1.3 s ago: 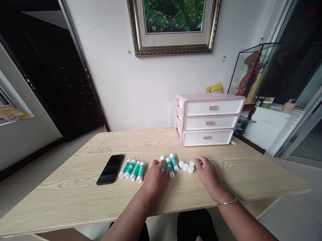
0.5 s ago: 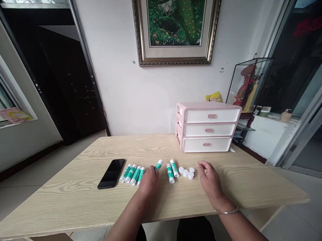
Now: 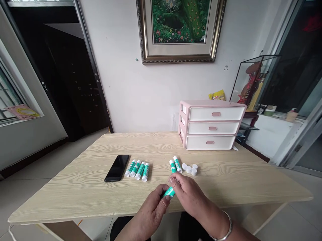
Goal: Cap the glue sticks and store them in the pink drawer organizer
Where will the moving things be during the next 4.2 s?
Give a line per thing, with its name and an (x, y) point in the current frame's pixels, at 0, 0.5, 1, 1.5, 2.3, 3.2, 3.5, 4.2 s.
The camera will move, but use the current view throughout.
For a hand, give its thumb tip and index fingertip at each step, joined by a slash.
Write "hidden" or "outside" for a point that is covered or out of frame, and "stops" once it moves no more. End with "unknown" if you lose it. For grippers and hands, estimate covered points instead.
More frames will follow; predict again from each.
green and white glue stick: (170, 192) (168, 212) (156, 171) (151, 170) (149, 173) stops
green and white glue stick: (173, 167) (173, 167) (173, 167) (173, 167) (169, 167) (173, 207) (159, 197) (160, 171)
white glue stick cap: (177, 160) (190, 161) (203, 163) (196, 166) stops
white glue stick cap: (172, 162) (172, 162) (172, 162) (172, 162) (169, 162) (196, 165) (208, 166) (198, 165)
left hand: (170, 196)/(173, 193) (170, 214)/(173, 224) (155, 175)/(157, 166) (154, 173)/(153, 169) (169, 170)/(168, 169) (182, 212)/(183, 212) (161, 200)/(162, 198) (157, 176)/(158, 172)
right hand: (171, 178)/(170, 186) (183, 182)/(177, 183) (202, 162)/(203, 161) (196, 164)/(194, 165) (202, 164)/(199, 163) (176, 193)/(168, 195) (207, 159)/(204, 157) (197, 162)/(197, 164)

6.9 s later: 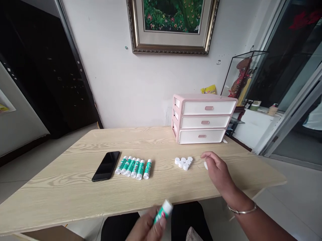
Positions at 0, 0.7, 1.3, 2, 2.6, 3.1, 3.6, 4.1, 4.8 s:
green and white glue stick: (163, 214) (157, 167) (151, 168) stops
white glue stick cap: (206, 165) (195, 160) (189, 165) hidden hidden hidden hidden hidden hidden
left hand: (164, 217)/(166, 217) (154, 176)/(157, 166) (155, 170)/(154, 170) (123, 129)/(133, 146) (121, 136)/(128, 155) (118, 138)/(126, 159) (117, 138)/(125, 158) (119, 138)/(127, 158) (121, 138)/(128, 158)
right hand: (205, 158)/(198, 158) (193, 161)/(192, 160) (187, 167)/(186, 164) (168, 125)/(163, 141) (172, 131)/(168, 149) (172, 136)/(167, 155) (170, 134)/(166, 152) stops

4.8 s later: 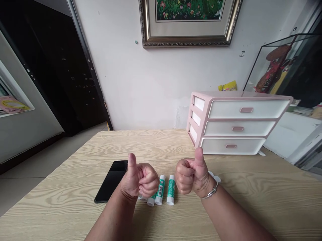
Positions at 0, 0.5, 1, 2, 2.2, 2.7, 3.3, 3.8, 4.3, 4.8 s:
green and white glue stick: (171, 189) (171, 189) (171, 189) (171, 189) (171, 189) (171, 189) (180, 188) (186, 196) (190, 200) (187, 205)
white glue stick cap: hidden hidden hidden hidden hidden (213, 191) (215, 195) (210, 200) (197, 197) (192, 201)
left hand: (130, 153)/(139, 181) (132, 152)/(140, 181) (132, 152)/(140, 180) (158, 177)/(156, 183) (171, 190)/(167, 189) (176, 191)/(170, 187) (177, 192)/(176, 191) (184, 203)/(186, 194) (186, 209)/(192, 199) (196, 205)/(190, 213)
right hand: (198, 146)/(193, 172) (197, 146)/(193, 172) (197, 147)/(193, 173) (206, 176)/(207, 178) (218, 184)/(216, 183) (212, 193)/(211, 186) (212, 196)/(212, 194) (212, 197)/(207, 192) (201, 199)/(197, 188) (201, 208)/(198, 188)

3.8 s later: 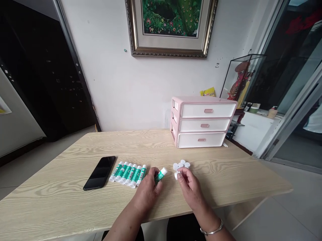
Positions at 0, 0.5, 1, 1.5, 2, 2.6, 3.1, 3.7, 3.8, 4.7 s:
green and white glue stick: (141, 175) (141, 175) (141, 175) (141, 175) (141, 175) (141, 175) (141, 175) (151, 170) (156, 170) (159, 175)
green and white glue stick: (160, 175) (163, 178) (159, 180) (152, 179) (157, 176) (166, 172) (172, 176) stops
white glue stick cap: hidden (185, 169) (185, 169) (185, 169) (186, 169) (185, 172) (186, 173) (184, 171) (179, 169) (164, 171)
white glue stick cap: (177, 175) (168, 174) (163, 177) (156, 176) (162, 172) (167, 166) (172, 167) stops
left hand: (159, 181)/(161, 175) (160, 185)/(166, 178) (165, 179)/(162, 186) (158, 174)/(153, 186) (161, 174)/(159, 177) (169, 175)/(167, 170) (156, 173)/(156, 171) (153, 172)/(152, 170) (158, 173)/(157, 171) (157, 181)/(162, 179)
right hand: (178, 173)/(176, 171) (171, 175)/(169, 169) (170, 181)/(169, 168) (190, 170)/(190, 166) (186, 171)/(185, 164) (185, 173)/(184, 169) (184, 172)/(185, 168) (180, 172)/(182, 168) (178, 170)/(179, 167) (166, 173)/(163, 165)

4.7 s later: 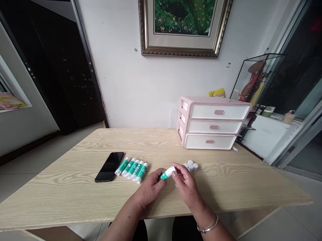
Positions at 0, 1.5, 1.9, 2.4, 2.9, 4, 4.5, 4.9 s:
green and white glue stick: (137, 170) (137, 170) (137, 170) (137, 170) (152, 173) (159, 173) (155, 175) (147, 176)
green and white glue stick: (166, 174) (162, 169) (174, 175) (170, 177) stops
white glue stick cap: (172, 170) (165, 164) (174, 167) stops
white glue stick cap: hidden (186, 170) (187, 170) (187, 171) (188, 173) (168, 166) (162, 170) (155, 173)
left hand: (165, 180)/(170, 178) (162, 172)/(162, 166) (173, 175)/(172, 171) (143, 171)/(140, 171) (151, 175)/(150, 174) (160, 176)/(165, 172) (162, 171)/(165, 176) (157, 169)/(152, 183)
right hand: (173, 172)/(171, 164) (186, 172)/(185, 168) (186, 171)/(186, 167) (186, 173)/(185, 168) (186, 173)/(187, 172) (171, 166)/(169, 162) (163, 176)/(160, 165) (175, 172)/(173, 163)

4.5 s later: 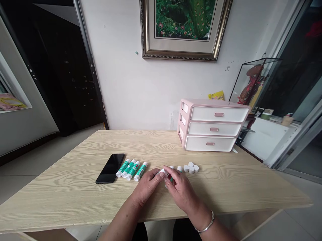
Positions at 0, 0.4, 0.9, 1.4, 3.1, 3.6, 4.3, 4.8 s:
green and white glue stick: (158, 175) (151, 177) (152, 173) (158, 173) (162, 183) stops
green and white glue stick: (140, 171) (140, 171) (140, 171) (140, 171) (155, 170) (154, 172) (149, 173) (146, 175)
white glue stick cap: (196, 168) (196, 168) (196, 168) (195, 169) (162, 163) (159, 167) (153, 171) (149, 172)
white glue stick cap: (163, 172) (157, 175) (156, 169) (161, 169) hidden hidden hidden (167, 174)
left hand: (164, 172)/(166, 178) (158, 170)/(154, 184) (157, 168)/(153, 180) (160, 174)/(159, 172) (155, 177)/(158, 171) (155, 178)/(159, 174) (153, 166)/(154, 178) (150, 168)/(150, 178)
right hand: (165, 178)/(161, 167) (176, 174)/(174, 165) (198, 165)/(198, 160) (195, 171)/(191, 165) (164, 163)/(163, 159) (162, 170)/(159, 164) (165, 171)/(162, 165) (170, 168)/(167, 168)

